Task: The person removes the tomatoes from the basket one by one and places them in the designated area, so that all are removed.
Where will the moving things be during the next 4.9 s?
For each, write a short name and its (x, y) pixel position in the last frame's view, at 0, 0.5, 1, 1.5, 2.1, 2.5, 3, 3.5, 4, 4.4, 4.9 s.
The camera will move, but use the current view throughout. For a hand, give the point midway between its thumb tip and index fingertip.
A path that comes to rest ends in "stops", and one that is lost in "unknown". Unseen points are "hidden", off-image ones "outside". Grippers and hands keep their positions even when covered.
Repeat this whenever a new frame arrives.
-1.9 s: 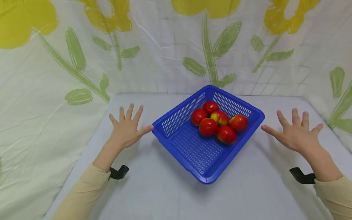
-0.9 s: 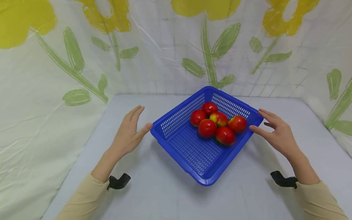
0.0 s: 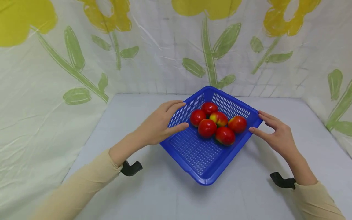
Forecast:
red and yellow tomato: (207, 128) (207, 128) (207, 128) (207, 128) (207, 128) (207, 128) (208, 128) (207, 130) (206, 127) (204, 124) (200, 116)
left hand: (184, 114) (200, 117) (207, 123) (209, 123) (207, 125) (207, 125) (207, 126) (206, 128) (205, 125) (203, 122) (200, 114)

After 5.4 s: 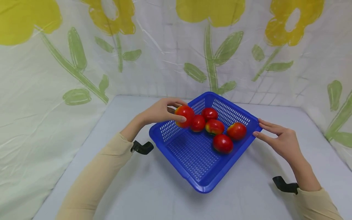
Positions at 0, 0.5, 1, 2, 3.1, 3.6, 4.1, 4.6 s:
red and yellow tomato: (185, 116) (174, 114) (152, 112) (135, 129) (137, 134) (137, 134) (138, 136) (138, 132)
left hand: (184, 113) (172, 110) (149, 109) (134, 128) stops

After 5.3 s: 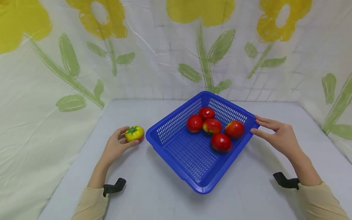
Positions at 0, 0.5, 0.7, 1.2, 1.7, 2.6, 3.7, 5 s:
left hand: (131, 134) (130, 134) (129, 134) (129, 132) (126, 128) (198, 117) (224, 139) (221, 141)

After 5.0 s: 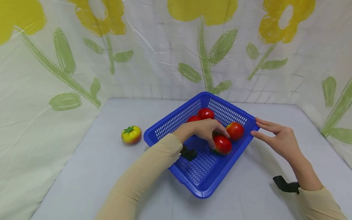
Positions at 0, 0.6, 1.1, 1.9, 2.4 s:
red and yellow tomato: (222, 145) (220, 147) (221, 146) (229, 134) (229, 125)
left hand: (221, 143) (218, 146) (220, 144) (226, 132) (228, 122)

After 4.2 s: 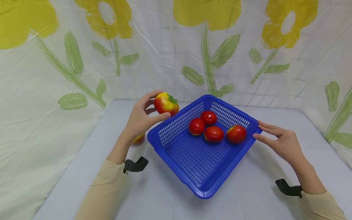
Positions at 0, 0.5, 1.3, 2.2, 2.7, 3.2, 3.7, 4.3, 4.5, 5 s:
red and yellow tomato: (166, 105) (146, 115) (116, 126) (116, 135) stops
left hand: (163, 103) (141, 113) (111, 125) (110, 131) (112, 132) (112, 131) (112, 132) (111, 131) (111, 130) (113, 128)

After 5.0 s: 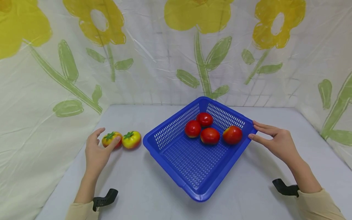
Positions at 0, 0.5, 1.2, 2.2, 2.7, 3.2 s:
left hand: (109, 133) (113, 133) (126, 129) (193, 113) (220, 106) (226, 111)

